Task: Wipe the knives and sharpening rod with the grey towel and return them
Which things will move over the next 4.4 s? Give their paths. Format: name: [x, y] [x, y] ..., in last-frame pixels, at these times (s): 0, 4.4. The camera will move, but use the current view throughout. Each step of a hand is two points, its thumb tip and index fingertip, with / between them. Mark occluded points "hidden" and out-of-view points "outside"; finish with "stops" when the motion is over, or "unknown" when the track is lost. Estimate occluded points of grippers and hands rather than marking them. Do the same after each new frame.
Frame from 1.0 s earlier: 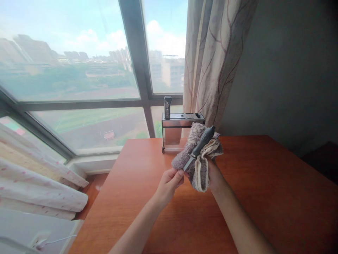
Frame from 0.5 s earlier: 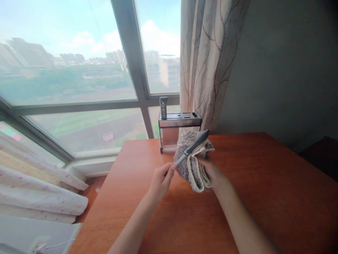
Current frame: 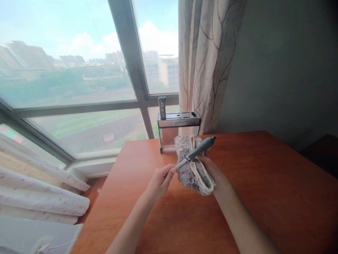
black-handled sharpening rod: [187, 159] [196, 166]
grey towel: [193, 166] [208, 149]
left hand: [175, 170]/[177, 177] [187, 176]/[186, 183]
right hand: [191, 153]/[187, 157] [213, 149]/[207, 143]

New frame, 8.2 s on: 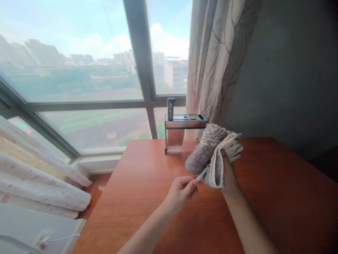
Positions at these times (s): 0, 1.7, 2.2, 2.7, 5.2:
black-handled sharpening rod: [203, 174] [201, 171] [195, 162] [193, 158] [211, 149]
grey towel: [213, 153] hidden [206, 158] [214, 155] [205, 157]
left hand: [198, 180]/[200, 191] [195, 179]/[199, 194] [191, 174]/[194, 181] [188, 174]/[189, 176] [197, 183]/[200, 189]

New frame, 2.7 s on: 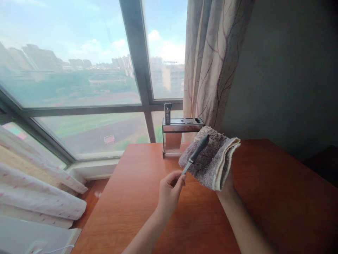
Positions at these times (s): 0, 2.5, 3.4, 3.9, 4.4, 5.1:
black-handled sharpening rod: [190, 162] [208, 152] [196, 148] [189, 123] [176, 77] [183, 79]
grey towel: [211, 158] [202, 160] [196, 175] [186, 174] [181, 178] [181, 177]
left hand: [185, 177]/[187, 180] [194, 186]/[198, 192] [204, 141]/[202, 139] [195, 98]/[191, 103] [182, 47]/[178, 47] [183, 52]/[183, 48]
right hand: [218, 149]/[205, 148] [206, 157]/[206, 151] [193, 166]/[195, 153] [185, 170]/[183, 163] [178, 174]/[176, 169] [180, 172]/[177, 167]

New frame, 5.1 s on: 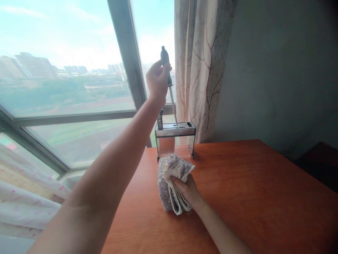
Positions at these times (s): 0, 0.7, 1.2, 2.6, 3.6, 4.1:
black-handled sharpening rod: [171, 88] [171, 92] [175, 109] [174, 123] stops
grey towel: [174, 181] [175, 181] [179, 178] [185, 171] [211, 191] [217, 193]
left hand: [170, 64]/[170, 61] [171, 69]/[172, 65] [177, 95]/[177, 88] [179, 167]/[181, 165] [197, 205]/[194, 182] [219, 213]/[213, 185]
right hand: [172, 177]/[170, 172] [173, 175]/[172, 170] [177, 171]/[176, 166] unknown

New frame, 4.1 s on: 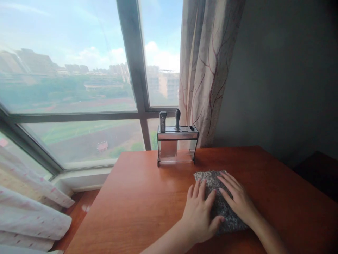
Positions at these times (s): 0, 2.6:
black-handled sharpening rod: [177, 126] [215, 128]
metal knife holder: [177, 145] [214, 148]
left hand: [224, 223]/[216, 193] [199, 170]/[193, 150]
right hand: [222, 189]/[218, 177] [231, 151]/[235, 143]

